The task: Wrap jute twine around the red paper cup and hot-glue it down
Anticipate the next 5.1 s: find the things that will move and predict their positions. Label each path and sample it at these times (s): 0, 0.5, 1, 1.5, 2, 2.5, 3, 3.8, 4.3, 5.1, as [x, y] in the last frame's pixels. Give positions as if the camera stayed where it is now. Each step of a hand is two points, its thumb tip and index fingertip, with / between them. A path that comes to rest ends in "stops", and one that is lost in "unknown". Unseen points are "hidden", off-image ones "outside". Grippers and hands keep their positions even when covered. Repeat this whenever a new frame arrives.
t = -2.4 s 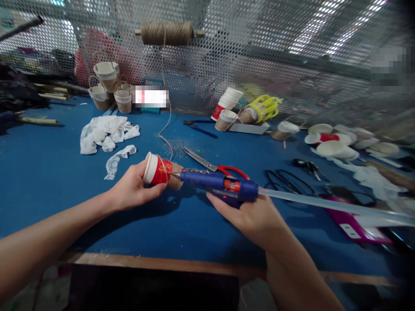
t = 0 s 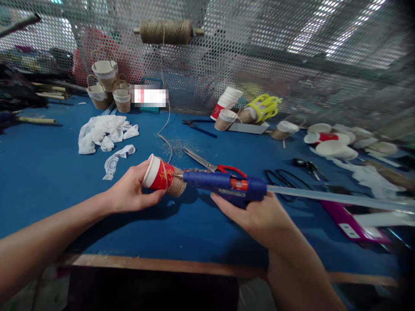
red paper cup partly wrapped in twine: [164, 176] [167, 181] [167, 183] [167, 182] [165, 178] [160, 169] [167, 176] [178, 205] [180, 211] [173, 200]
blue hot glue gun: [224, 186] [230, 179] [232, 178] [233, 181] [230, 183] [229, 147] [218, 148] [223, 154] stops
jute twine strand: [161, 137] [161, 137] [161, 137] [161, 137] [161, 137] [161, 137] [161, 137] [160, 148] [163, 150] [186, 144]
left hand: [164, 191]/[168, 184] [164, 195]/[163, 200] [164, 198]/[165, 202] [165, 197]/[165, 201] [163, 192]/[163, 195] [162, 182]/[157, 178] [164, 189]/[162, 189] [172, 221]/[174, 225] [171, 228]/[181, 231] [174, 216]/[167, 210]

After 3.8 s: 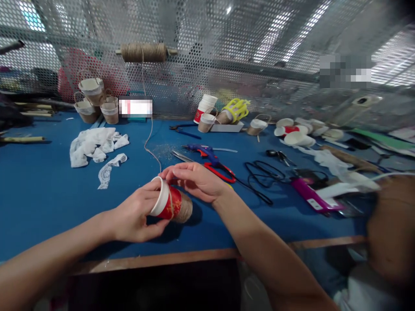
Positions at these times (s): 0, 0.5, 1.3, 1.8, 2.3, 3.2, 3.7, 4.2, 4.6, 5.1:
red paper cup partly wrapped in twine: [172, 202] [174, 207] [167, 198] [167, 199] [167, 198] [165, 196] [165, 190] [154, 174] [156, 173] [157, 173]
jute twine strand: [150, 153] [153, 154] [172, 147] [170, 147] [167, 149] [164, 149] [160, 148] [147, 148] stops
left hand: [168, 217]/[170, 221] [168, 224]/[177, 225] [169, 212]/[162, 208] [169, 214]/[163, 209] [165, 214]/[164, 207] [163, 212]/[163, 209] [167, 193]/[168, 192] [154, 166]/[160, 165] [160, 179]/[166, 175] [159, 184]/[165, 177]
right hand: [170, 174]/[168, 178] [169, 170]/[162, 192] [183, 159]/[182, 162] [182, 159]/[182, 162] [176, 165]/[176, 168] [169, 173]/[170, 177] [164, 181]/[165, 181] [179, 157]/[178, 163] [162, 177]/[173, 169] [166, 174]/[175, 170]

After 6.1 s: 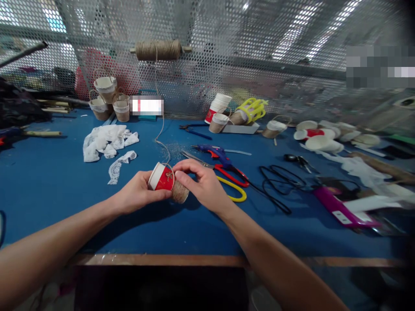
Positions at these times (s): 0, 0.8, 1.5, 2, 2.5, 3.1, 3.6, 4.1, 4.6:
red paper cup partly wrapped in twine: [169, 182] [171, 187] [167, 179] [167, 170] [166, 170] [164, 168] [164, 169] [167, 171] [167, 172]
blue hot glue gun: [217, 153] [217, 153] [216, 151] [222, 144] [219, 167] [218, 172] [216, 173] [223, 168] [223, 168]
left hand: [173, 195]/[170, 188] [175, 193]/[171, 192] [167, 171]/[171, 177] [164, 173]/[168, 175] [163, 176]/[165, 177] [162, 173]/[164, 173] [161, 173]/[163, 173] [161, 177]/[163, 182] [161, 180]/[164, 183]
right hand: [177, 173]/[175, 174] [177, 170]/[177, 171] [212, 150]/[215, 147] [212, 161]/[212, 164] [204, 179]/[205, 181] [206, 184]/[220, 197] [206, 183]/[211, 191] [208, 179]/[224, 195] [209, 179]/[232, 196]

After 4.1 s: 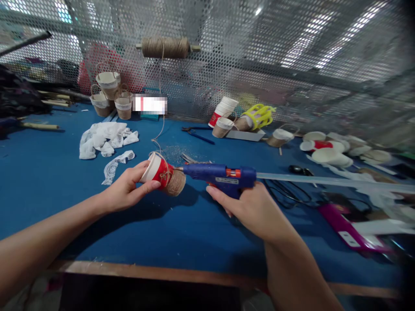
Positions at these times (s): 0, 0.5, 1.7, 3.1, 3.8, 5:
red paper cup partly wrapped in twine: [164, 175] [164, 176] [165, 177] [165, 178] [164, 177] [172, 196]
blue hot glue gun: [224, 177] [225, 177] [227, 175] [225, 176] [231, 153] [222, 163]
jute twine strand: [154, 141] [154, 141] [154, 141] [154, 141] [154, 141] [168, 149]
left hand: [158, 181]/[159, 186] [157, 184]/[160, 187] [157, 186]/[160, 191] [159, 184]/[159, 187] [159, 181]/[159, 183] [167, 201]/[167, 205]
right hand: [207, 187]/[223, 205] [208, 187]/[232, 208] [209, 187]/[235, 211] [207, 187]/[232, 208] [222, 157]/[224, 165] [187, 171]/[190, 171]

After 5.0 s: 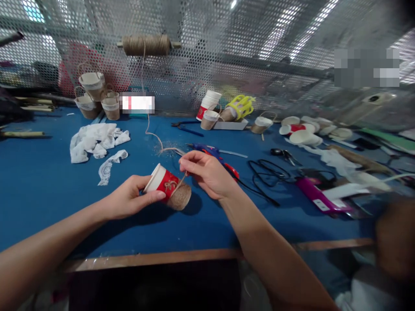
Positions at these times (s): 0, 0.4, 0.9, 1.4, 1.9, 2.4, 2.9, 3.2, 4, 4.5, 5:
red paper cup partly wrapped in twine: [169, 187] [169, 192] [169, 192] [169, 191] [165, 174] [157, 172] [157, 173] [157, 173] [167, 191] stops
jute twine strand: [160, 144] [170, 141] [166, 142] [161, 143] [152, 140] [147, 137] [147, 137] [147, 137] [158, 143] [156, 144] [163, 141]
left hand: [164, 193]/[165, 197] [165, 194]/[167, 200] [164, 197]/[166, 204] [163, 198]/[156, 206] [158, 186]/[161, 190] [162, 183]/[164, 175] [164, 183]/[164, 176] [164, 186]/[164, 182] [171, 208]/[167, 208] [170, 209]/[165, 208] [171, 195]/[168, 195]
right hand: [180, 162]/[183, 163] [183, 160]/[188, 161] [177, 164]/[181, 165] [172, 169]/[176, 170] [182, 154]/[173, 165] [164, 187]/[166, 162] [162, 191]/[164, 165] [163, 190]/[165, 164] [173, 170]/[179, 173] [169, 171]/[174, 178] [168, 172]/[176, 180]

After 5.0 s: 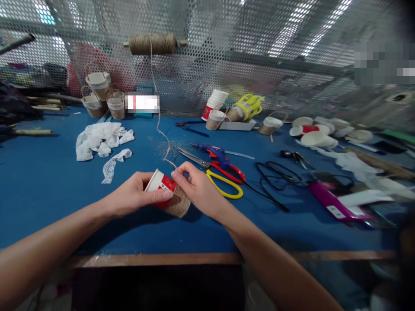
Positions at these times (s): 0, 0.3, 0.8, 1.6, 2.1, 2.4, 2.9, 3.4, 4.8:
red paper cup partly wrapped in twine: [169, 193] [167, 192] [163, 187] [162, 179] [161, 179] [158, 172] [161, 176] [156, 171] [157, 171]
blue hot glue gun: [217, 154] [217, 154] [217, 154] [217, 154] [216, 151] [222, 129] [223, 128] [210, 149] [202, 172]
jute twine strand: [167, 141] [159, 138] [154, 134] stops
left hand: [174, 195]/[171, 195] [176, 192]/[169, 191] [170, 186]/[164, 186] [169, 182]/[167, 177] [168, 182]/[166, 177] [164, 177]/[162, 173] [168, 181]/[164, 178] [164, 176]/[160, 172] [163, 177]/[167, 170]
right hand: [171, 172]/[179, 180] [170, 174]/[176, 180] [166, 169]/[173, 175] [218, 165]/[220, 157] [215, 152]/[217, 149] [216, 146]/[217, 148] [208, 150]/[203, 149] [196, 168]/[201, 172] [196, 186]/[196, 186]

